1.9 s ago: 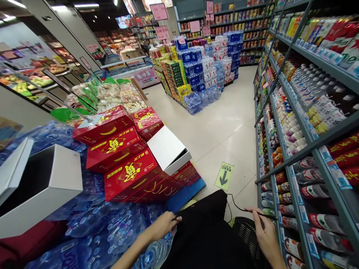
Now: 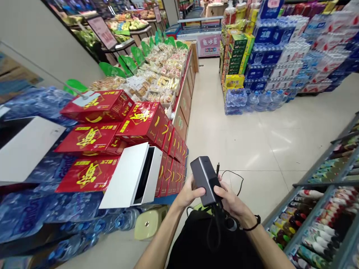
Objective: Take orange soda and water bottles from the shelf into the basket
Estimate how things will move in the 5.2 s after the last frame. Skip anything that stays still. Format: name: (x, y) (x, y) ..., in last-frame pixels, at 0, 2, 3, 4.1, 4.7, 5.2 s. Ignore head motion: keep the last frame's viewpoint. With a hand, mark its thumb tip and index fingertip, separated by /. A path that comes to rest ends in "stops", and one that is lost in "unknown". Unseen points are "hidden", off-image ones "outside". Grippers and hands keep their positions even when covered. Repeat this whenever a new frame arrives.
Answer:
dark grey power bank: (206, 180) hidden (60, 203) hidden (104, 186) (118, 173)
black cable: (230, 179) (155, 148) (134, 152) (122, 146) (121, 161) (126, 148)
white box with hinged lid: (132, 176) (132, 176) (107, 175) (50, 171) stops
black oval zip case: (144, 176) (144, 176) (144, 176) (127, 175) (107, 176) (95, 168)
right hand: (215, 187)/(206, 189) (145, 145)/(150, 148) (131, 153)/(129, 154) (114, 149)/(126, 151) (124, 158)/(125, 158) (122, 151)/(131, 152)

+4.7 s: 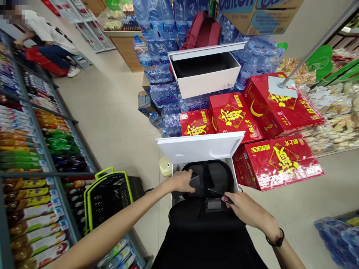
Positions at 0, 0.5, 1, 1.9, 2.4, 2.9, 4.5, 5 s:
dark grey power bank: (192, 184) (206, 178) (202, 178) (202, 178) (202, 178) (202, 178) hidden hidden
black cable: (224, 198) (243, 199) (317, 213) (263, 201) (303, 210) (338, 224) hidden hidden
white box with hinged lid: (201, 170) (201, 170) (201, 170) (201, 170) (201, 170) (201, 170) (201, 170) (209, 179)
black oval zip case: (203, 194) (212, 197) (212, 197) (212, 197) (212, 197) (212, 197) (206, 191) (210, 189)
left hand: (195, 192)/(192, 176) (202, 181)/(205, 170) (267, 214)/(269, 195) (262, 176)/(253, 178) (283, 228)/(281, 181) (270, 184)/(249, 184) (189, 183)/(190, 172) (190, 147)/(185, 133)
right hand: (229, 202)/(230, 208) (238, 198)/(241, 210) (317, 192)/(297, 202) (260, 194)/(256, 210) (297, 192)/(293, 208) unknown

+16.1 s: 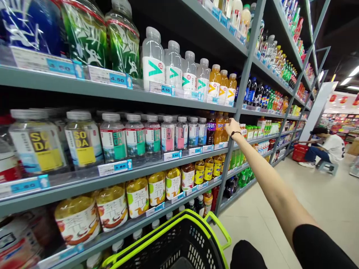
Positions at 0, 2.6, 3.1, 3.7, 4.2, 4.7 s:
orange soda bottle: (226, 131) (222, 129) (223, 130) (209, 193) (157, 239) (149, 260)
right hand: (229, 125)/(227, 121) (219, 121)/(226, 118) (220, 125)/(227, 119) (207, 177)/(211, 164) (171, 245)/(161, 240) outside/(157, 268)

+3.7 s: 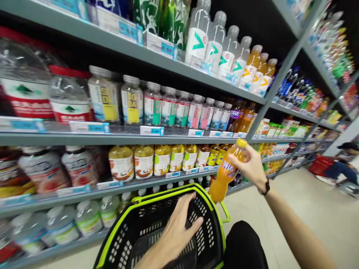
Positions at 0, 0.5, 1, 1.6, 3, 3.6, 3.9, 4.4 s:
orange soda bottle: (227, 171) (176, 196) (168, 208) (166, 209) (163, 214) (164, 207) stops
left hand: (201, 223)/(197, 199) (185, 196)/(178, 185) (168, 197)/(165, 181) (161, 199)/(161, 188) (163, 194)/(159, 192) (151, 184)/(153, 182) (139, 184)/(156, 182) (139, 187)/(158, 182)
right hand: (230, 157)/(233, 147) (188, 202)/(179, 197) (176, 223)/(173, 216) (177, 224)/(171, 219) (175, 232)/(169, 225) (177, 226)/(179, 210) (179, 227)/(184, 209) (177, 230)/(181, 210)

